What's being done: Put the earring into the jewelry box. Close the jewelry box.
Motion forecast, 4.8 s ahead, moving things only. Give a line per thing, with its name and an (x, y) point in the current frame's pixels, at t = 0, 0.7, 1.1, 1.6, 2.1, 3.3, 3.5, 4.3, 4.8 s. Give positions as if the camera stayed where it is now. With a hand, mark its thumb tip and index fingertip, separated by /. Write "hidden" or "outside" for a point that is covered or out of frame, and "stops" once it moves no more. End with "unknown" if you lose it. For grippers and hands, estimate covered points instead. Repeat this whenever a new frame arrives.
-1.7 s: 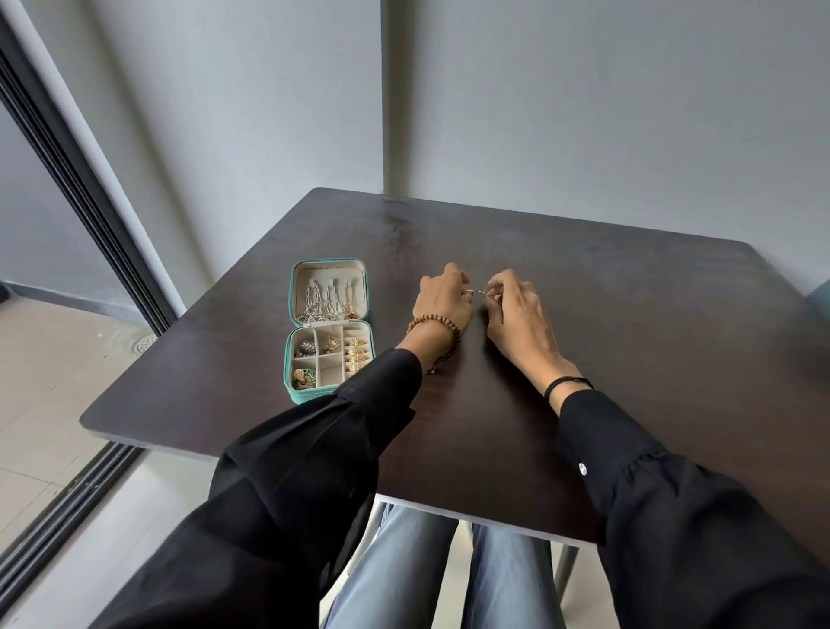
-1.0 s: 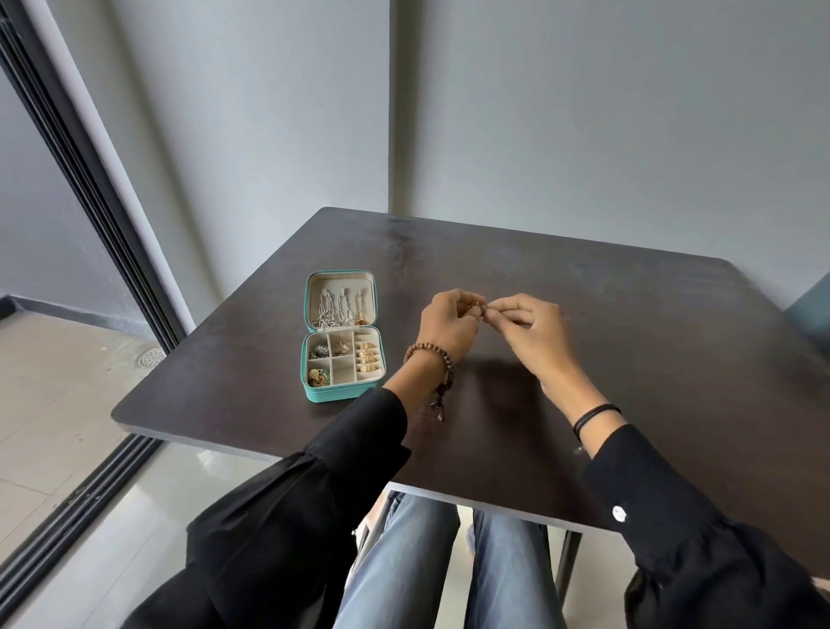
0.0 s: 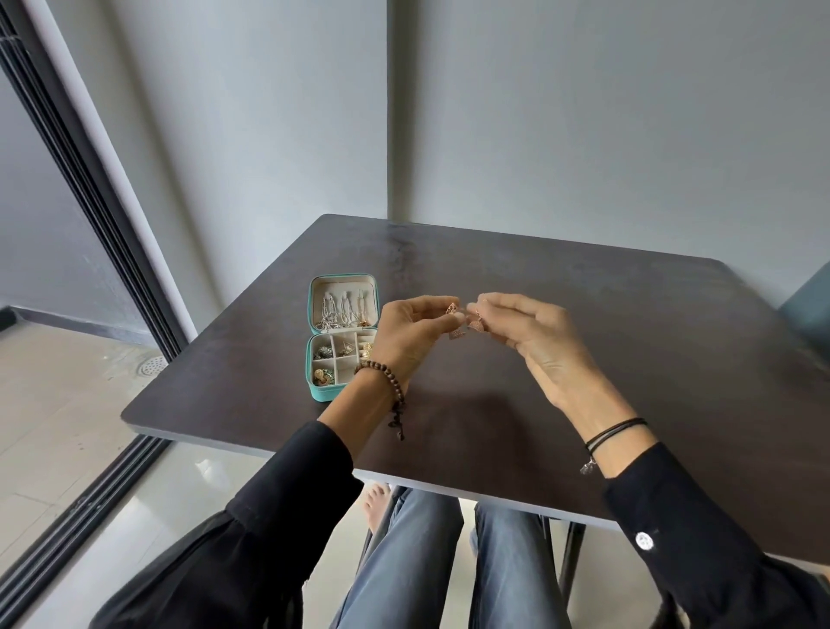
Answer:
teal jewelry box: (344, 340) (344, 340) (344, 340) (344, 340) (344, 340) (350, 338) (386, 332) (511, 343) (513, 337)
rose gold earring: (453, 310) (328, 330) (327, 339) (348, 373) hidden (508, 379) stops
rose gold earring: (472, 318) (371, 335) (348, 353) (357, 361) hidden (510, 370) stops
left hand: (463, 318)/(458, 309) (328, 334)/(329, 325) (325, 342)/(325, 330) (344, 346)/(341, 335) (354, 354)/(351, 342) (379, 391)/(342, 337) (415, 389)/(378, 334) (517, 399)/(475, 319) (511, 397)/(461, 313)
right hand: (482, 305)/(479, 303) (367, 349)/(369, 330) (344, 362)/(346, 345) (363, 361)/(359, 353) (366, 362)/(363, 353) (378, 343)/(384, 330) (415, 336)/(420, 328) (549, 336)/(543, 339) (579, 292)/(553, 308)

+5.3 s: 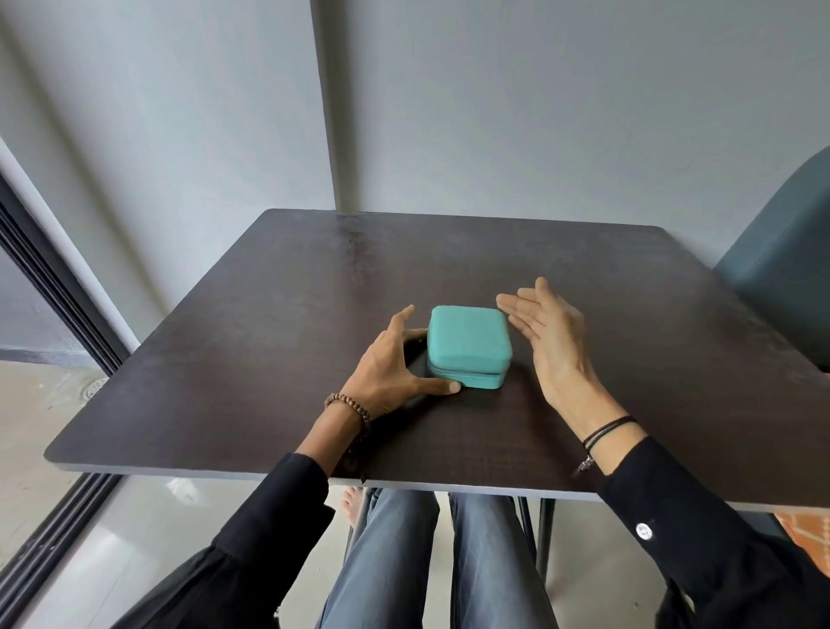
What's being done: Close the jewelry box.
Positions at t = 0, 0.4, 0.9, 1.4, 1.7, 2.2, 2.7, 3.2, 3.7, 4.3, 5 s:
left hand: (458, 388)/(411, 307) (460, 387)/(410, 304) (459, 386)/(407, 302) (463, 388)/(410, 302) (463, 388)/(413, 302) (463, 385)/(409, 299) (462, 384)/(404, 298) (464, 387)/(398, 300) (451, 387)/(395, 292) (445, 380)/(450, 315) (472, 383)/(455, 321)
right hand: (537, 283)/(516, 294) (455, 306)/(469, 306) (426, 313)/(442, 308) (429, 316)/(443, 306) (433, 313)/(443, 310) (443, 314)/(443, 300) (426, 318)/(423, 302) (423, 316)/(410, 321) (433, 344)/(411, 337) (456, 364)/(445, 376) (497, 388)/(504, 383)

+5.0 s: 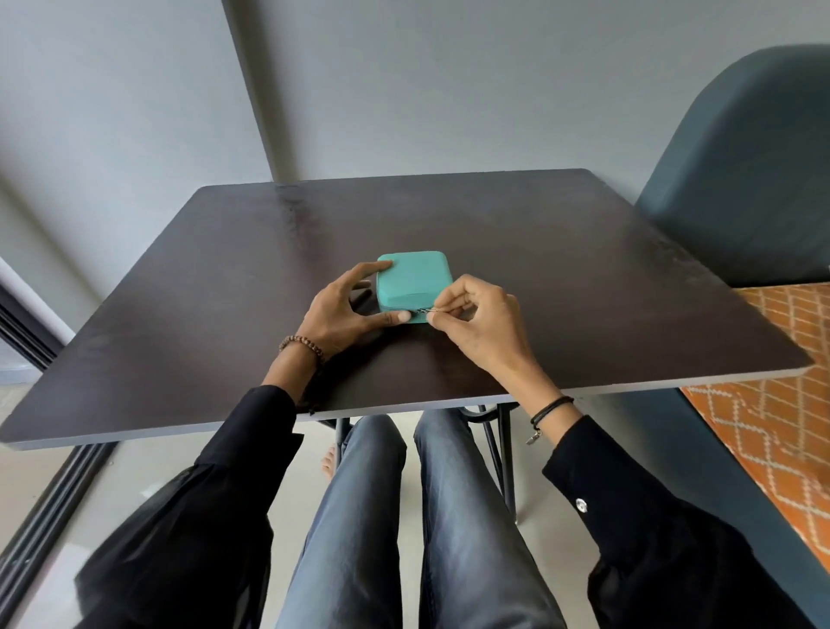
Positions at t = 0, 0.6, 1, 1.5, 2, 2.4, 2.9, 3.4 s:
teal jewelry box: (414, 285) (415, 285) (415, 286) (413, 286) (389, 273) (326, 225) (281, 190) (272, 190)
left hand: (410, 315)/(392, 264) (410, 313)/(392, 265) (408, 312)/(391, 265) (406, 316)/(380, 270) (385, 302)/(360, 268) (320, 249)/(303, 223) (282, 204)/(266, 195) (266, 205)/(249, 196)
right hand: (434, 317)/(439, 311) (463, 274)/(475, 268) (454, 261)/(445, 250) (452, 257)/(460, 276) (424, 259)/(416, 269) (345, 215)/(351, 221) (310, 190)/(306, 196) (296, 199)/(285, 191)

